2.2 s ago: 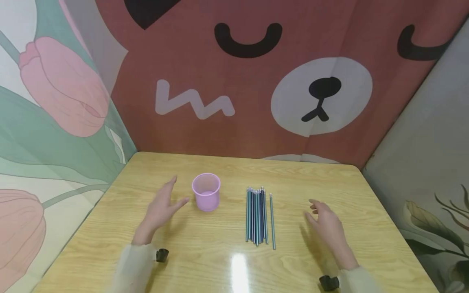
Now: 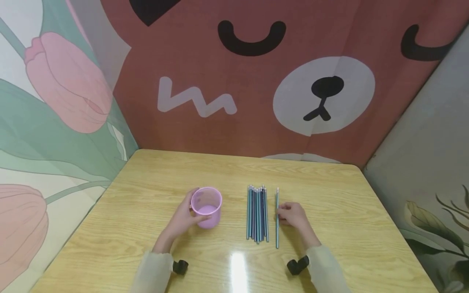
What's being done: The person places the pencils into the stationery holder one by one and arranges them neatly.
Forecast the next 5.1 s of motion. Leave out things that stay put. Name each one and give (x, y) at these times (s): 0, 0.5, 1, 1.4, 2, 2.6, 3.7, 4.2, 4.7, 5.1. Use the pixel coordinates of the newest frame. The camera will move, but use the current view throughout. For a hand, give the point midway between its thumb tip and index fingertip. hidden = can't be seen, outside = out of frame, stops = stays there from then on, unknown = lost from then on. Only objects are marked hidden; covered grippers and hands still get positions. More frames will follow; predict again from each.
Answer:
pink plastic holder cup: (207, 208) (214, 220) (226, 233) (234, 237) (236, 237) (233, 233) (232, 232) stops
teal pencil: (277, 218) (283, 209) (278, 195) (255, 210) (251, 215) (248, 220) (227, 214) stops
left hand: (206, 203) (213, 216) (225, 230) (233, 234) (234, 232) (231, 229) (231, 228) (229, 227) stops
right hand: (279, 212) (285, 199) (280, 190) (256, 208) (251, 213) (250, 211) (272, 211) (268, 213) stops

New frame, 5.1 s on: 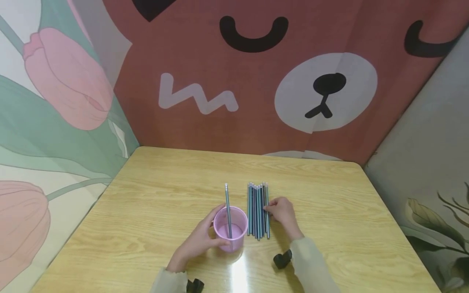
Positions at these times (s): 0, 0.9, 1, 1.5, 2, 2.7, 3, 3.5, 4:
teal pencil: (267, 211) (270, 194) (271, 192) (259, 191) (246, 202) (243, 211) (243, 211) (234, 209) (234, 209)
right hand: (269, 209) (271, 193) (271, 191) (257, 192) (246, 202) (245, 205) (244, 205) (248, 204) (262, 203)

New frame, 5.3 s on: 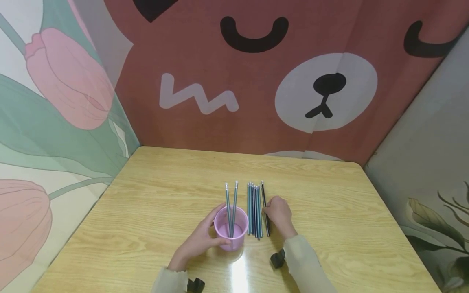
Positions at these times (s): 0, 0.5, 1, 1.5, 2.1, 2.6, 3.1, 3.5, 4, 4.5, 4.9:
black pencil: (265, 209) (268, 204) (267, 191) (267, 182) (255, 187) (250, 195) (250, 196) (246, 208) (244, 212) (234, 210) (234, 210)
right hand: (269, 212) (269, 208) (268, 196) (267, 187) (253, 193) (249, 200) (249, 201) (248, 200) (247, 200) (248, 201) (259, 200)

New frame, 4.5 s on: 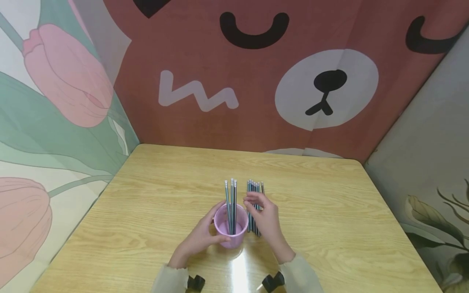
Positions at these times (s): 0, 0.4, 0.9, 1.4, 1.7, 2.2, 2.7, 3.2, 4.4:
dark purple pencil: (265, 208) (265, 208) (265, 208) (265, 208) (266, 208) (267, 208) (267, 205) (267, 195) (256, 191)
right hand: (248, 199) (259, 197) (266, 200) (266, 203) (267, 203) (268, 206) (270, 200) (269, 193) (256, 192)

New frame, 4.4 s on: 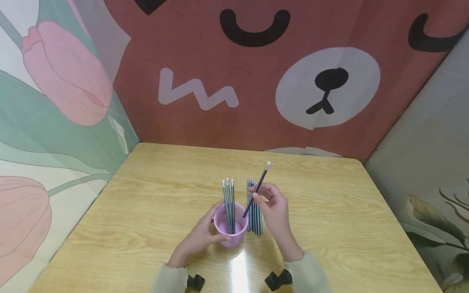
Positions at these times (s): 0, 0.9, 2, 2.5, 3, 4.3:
dark purple pencil: (256, 190) (245, 201) (234, 206) stops
right hand: (256, 191) (246, 200) (245, 200) (255, 200) (263, 199) (261, 206)

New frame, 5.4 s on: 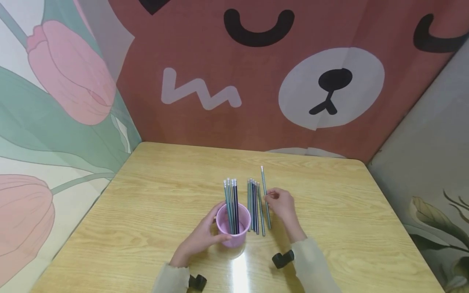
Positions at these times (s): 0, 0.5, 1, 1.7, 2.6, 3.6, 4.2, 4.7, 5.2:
teal pencil: (266, 197) (268, 189) (266, 187) (249, 200) (245, 206) (237, 205) stops
right hand: (267, 196) (269, 189) (266, 187) (250, 199) (246, 197) (249, 197) (263, 202) (263, 206) (265, 210)

